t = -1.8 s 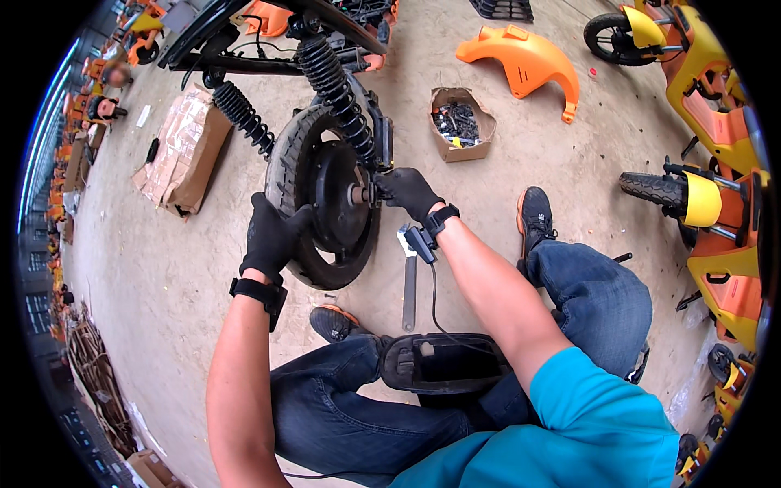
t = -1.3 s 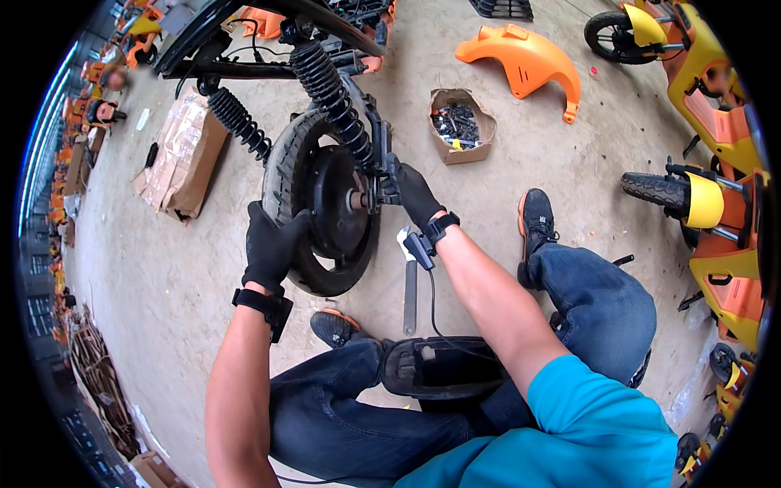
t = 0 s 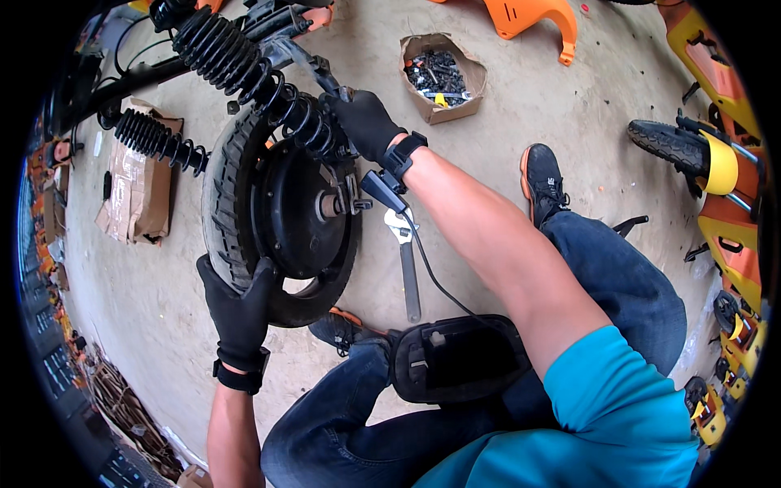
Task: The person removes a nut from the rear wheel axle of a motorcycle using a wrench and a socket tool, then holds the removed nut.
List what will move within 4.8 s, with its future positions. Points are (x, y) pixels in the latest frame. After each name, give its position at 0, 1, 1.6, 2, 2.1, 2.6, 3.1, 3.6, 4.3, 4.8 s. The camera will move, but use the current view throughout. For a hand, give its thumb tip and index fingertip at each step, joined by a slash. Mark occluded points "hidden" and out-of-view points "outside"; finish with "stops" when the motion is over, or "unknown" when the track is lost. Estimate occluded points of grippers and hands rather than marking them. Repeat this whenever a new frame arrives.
left hand: (263, 261)/(234, 247) (268, 240)/(231, 234) (274, 233)/(232, 230) (275, 232)/(232, 228) (275, 232)/(233, 227) (278, 230)/(236, 220) (286, 222)/(233, 210) (285, 224)/(232, 213) (276, 231)/(235, 225) (273, 232)/(233, 228)
right hand: (323, 99)/(330, 115) (360, 163)/(359, 173) (354, 160)/(357, 168) (355, 156)/(352, 164) (355, 156)/(352, 162) (361, 151)/(357, 159) (368, 155)/(364, 162) (367, 154)/(366, 163) (361, 162)/(362, 165) (354, 166)/(361, 167)

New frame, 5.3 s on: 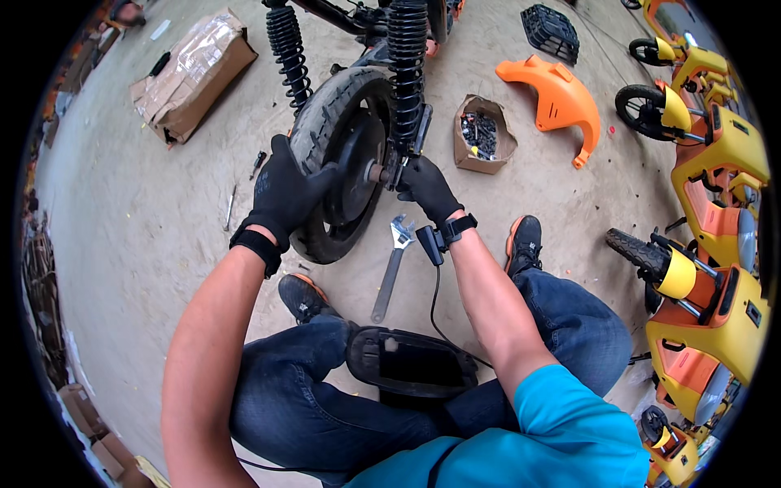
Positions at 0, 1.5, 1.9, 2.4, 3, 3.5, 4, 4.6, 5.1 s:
black scooter wheel with hub motor: hidden (346, 165) (343, 163) (339, 171) (330, 181) (336, 175) (344, 170) stops
right hand: (396, 167)/(399, 170) (436, 212)/(432, 222) (428, 228)/(428, 233) (505, 108)/(503, 117) (527, 223)/(527, 220) (494, 260)/(499, 254) (478, 271)/(483, 259) (473, 265)/(477, 253) (472, 262)/(478, 250)

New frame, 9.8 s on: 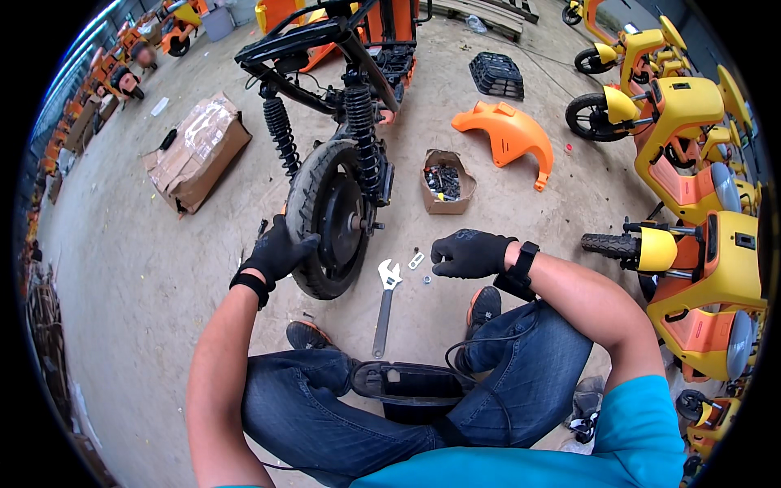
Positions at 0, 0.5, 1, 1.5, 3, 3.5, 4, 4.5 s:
left hand: (317, 241)/(286, 221) (319, 236)/(284, 207) (322, 239)/(285, 210) (320, 237)/(291, 210) (325, 241)/(291, 210) (330, 240)/(295, 208) (332, 234)/(299, 209) (327, 239)/(295, 213)
right hand: (439, 270)/(443, 263) (395, 173)/(403, 171) (379, 144)/(389, 149) (385, 141)/(391, 148) (363, 150)/(362, 136) (367, 149)/(368, 138) (405, 173)/(404, 167) (418, 236)/(420, 226)

